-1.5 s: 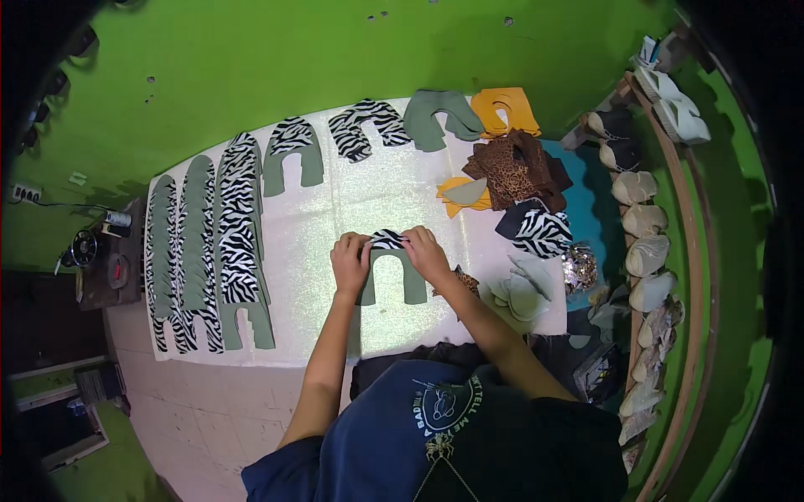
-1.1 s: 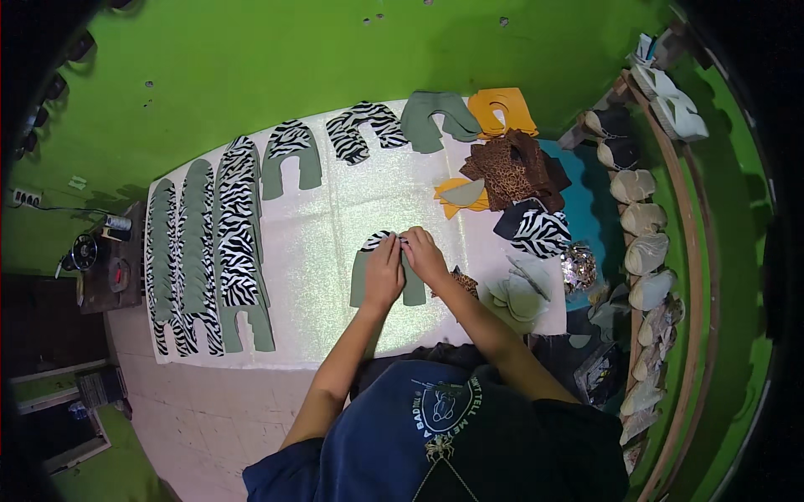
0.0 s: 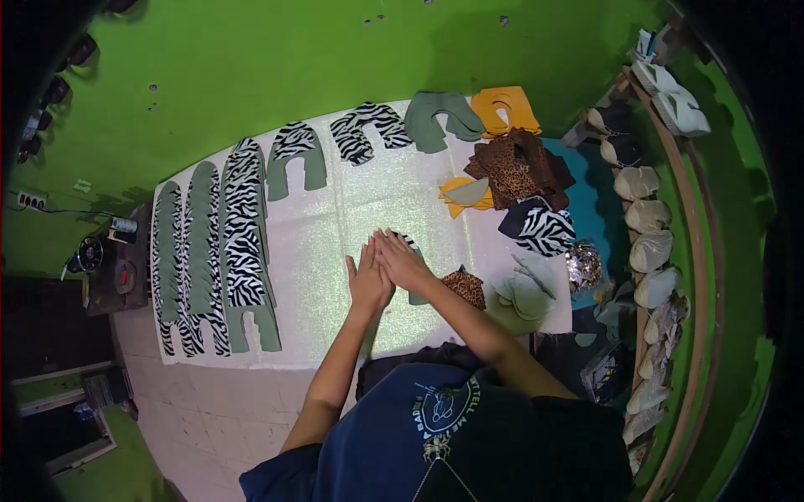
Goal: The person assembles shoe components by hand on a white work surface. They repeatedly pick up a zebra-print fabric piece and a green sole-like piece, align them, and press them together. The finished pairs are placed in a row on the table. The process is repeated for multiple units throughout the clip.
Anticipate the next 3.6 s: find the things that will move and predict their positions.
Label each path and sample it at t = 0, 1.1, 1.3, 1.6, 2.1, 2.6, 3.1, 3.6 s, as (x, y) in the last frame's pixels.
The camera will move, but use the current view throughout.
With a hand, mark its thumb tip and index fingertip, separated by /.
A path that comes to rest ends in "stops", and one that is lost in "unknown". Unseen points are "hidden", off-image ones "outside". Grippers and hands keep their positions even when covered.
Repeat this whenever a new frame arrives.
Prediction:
green U-shaped fabric piece: (415, 297) (415, 297) (415, 297) (415, 297) (415, 297) (415, 297) (388, 255) (369, 259)
zebra-print toe cap piece: (403, 240) (403, 240) (403, 240) (403, 240) (403, 240) (403, 240) (391, 245) (365, 247)
left hand: (383, 268)/(375, 245) (398, 258)/(396, 232) (391, 262)/(388, 237) (379, 266)/(378, 242) (385, 266)/(379, 241) (381, 263)/(371, 241) (367, 250)/(358, 247) (343, 257)/(340, 258)
right hand: (379, 258)/(376, 235) (403, 262)/(404, 236) (403, 263)/(404, 236) (400, 264)/(404, 236) (393, 272)/(407, 242) (398, 271)/(409, 245) (410, 250)/(413, 237) (386, 248)/(388, 245)

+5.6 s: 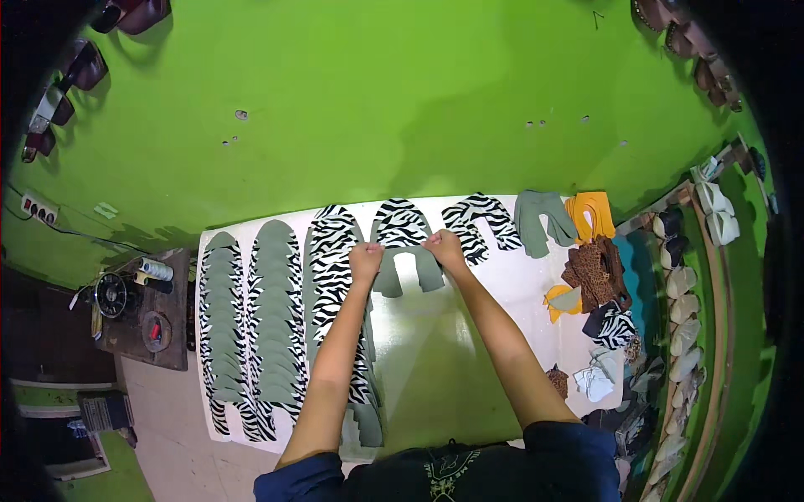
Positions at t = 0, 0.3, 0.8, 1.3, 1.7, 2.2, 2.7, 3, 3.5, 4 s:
left hand: (383, 247)/(379, 249) (382, 245)/(377, 248) (380, 247)/(377, 249) (382, 245)/(379, 243) (380, 247)/(375, 244) (382, 248)/(377, 245) (396, 278)/(381, 256) (397, 276)/(379, 254) (441, 282)/(428, 257) (495, 298)/(494, 281)
right hand: (420, 243)/(430, 243) (420, 245)/(430, 245) (422, 243)/(430, 243) (420, 245)/(431, 244) (420, 248)/(429, 239) (409, 280)/(421, 255) (411, 279)/(423, 253) (412, 275)/(421, 250) (445, 287)/(456, 262) (505, 301)/(508, 289)

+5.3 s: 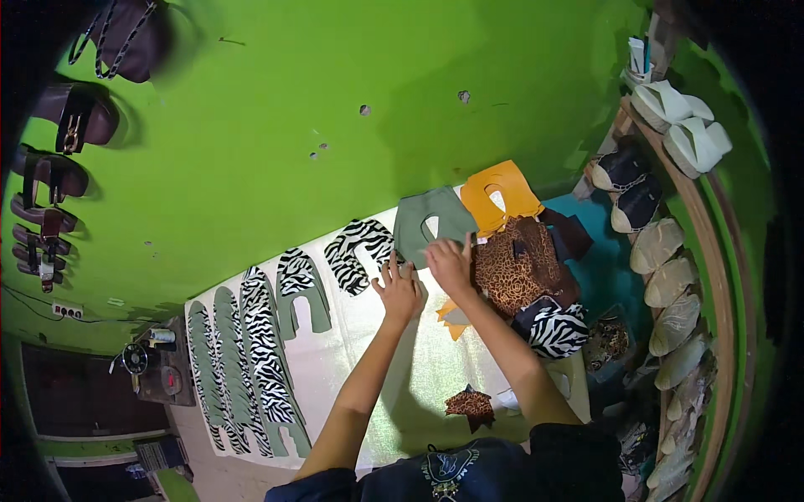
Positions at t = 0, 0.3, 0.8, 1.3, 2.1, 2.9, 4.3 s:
green U-shaped fabric piece: (430, 206) (430, 206) (434, 212) (412, 292) (368, 408) (387, 410) (393, 372)
left hand: (413, 281)/(409, 263) (417, 245)/(408, 248) (425, 245)/(423, 240) (399, 305)/(399, 296) (365, 402)/(366, 395) (374, 401)/(375, 394) (403, 391)/(387, 369)
right hand: (428, 254)/(429, 253) (435, 258)/(437, 257) (454, 247)/(447, 227) (431, 293)/(431, 284) (406, 408)/(403, 384) (416, 413)/(416, 399) (417, 386)/(416, 364)

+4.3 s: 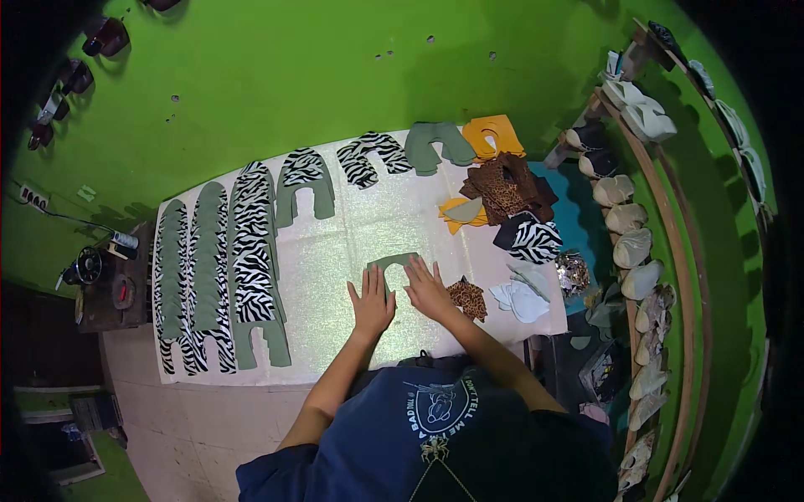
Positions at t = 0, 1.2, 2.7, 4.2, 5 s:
zebra-print toe cap piece: (535, 241) (535, 241) (540, 239) (559, 233) (445, 227)
left hand: (392, 293)/(378, 269) (466, 271)/(473, 249) (508, 245)/(505, 232) (508, 251)/(511, 244) (430, 252)/(424, 229)
right hand: (406, 289)/(407, 266) (478, 277)/(487, 260) (504, 250)/(509, 244) (560, 241)/(560, 240) (435, 264)/(435, 253)

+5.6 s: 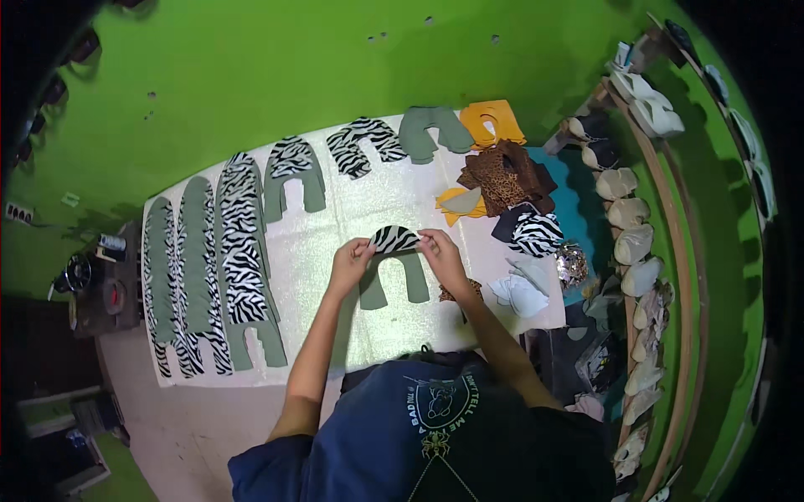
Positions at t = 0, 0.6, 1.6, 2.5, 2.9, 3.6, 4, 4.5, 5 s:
left hand: (373, 248)/(373, 244) (366, 249)/(360, 249) (366, 248)/(361, 247) (369, 249)/(361, 248) (369, 249)/(362, 247) (369, 248)/(362, 246) (371, 249)/(371, 239) (392, 253)/(402, 233) (387, 254)/(395, 233)

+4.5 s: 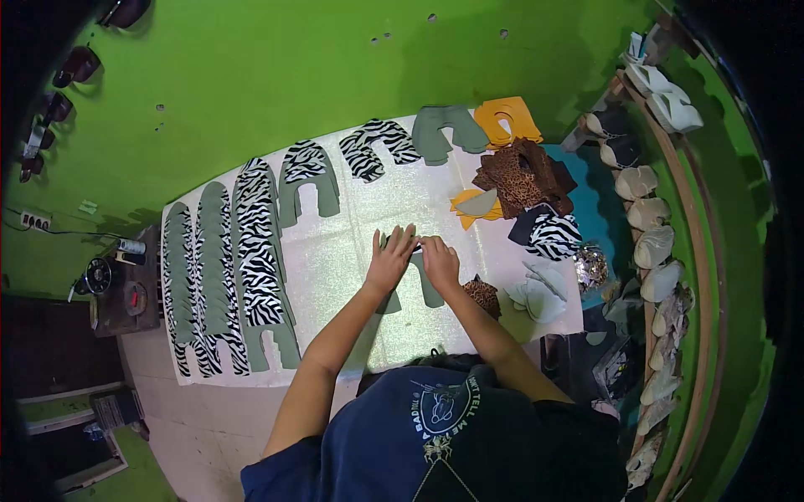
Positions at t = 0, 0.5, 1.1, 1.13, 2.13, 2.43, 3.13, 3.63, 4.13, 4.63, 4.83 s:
left hand: (407, 256)/(416, 236) (402, 257)/(409, 236) (378, 271)/(376, 246) (383, 270)/(378, 245) (416, 267)/(403, 238) (412, 263)/(400, 237) (399, 266)/(391, 241) (394, 270)/(380, 248) (405, 282)/(396, 256) (404, 279)/(393, 254) (400, 279)/(383, 256)
right hand: (423, 248)/(423, 240) (423, 249)/(421, 239) (424, 249)/(421, 241) (425, 248)/(422, 241) (395, 263)/(396, 236) (397, 261)/(401, 235) (401, 269)/(408, 242) (402, 273)/(413, 246) (406, 279)/(411, 252) (406, 276)/(413, 249) (411, 281)/(421, 252)

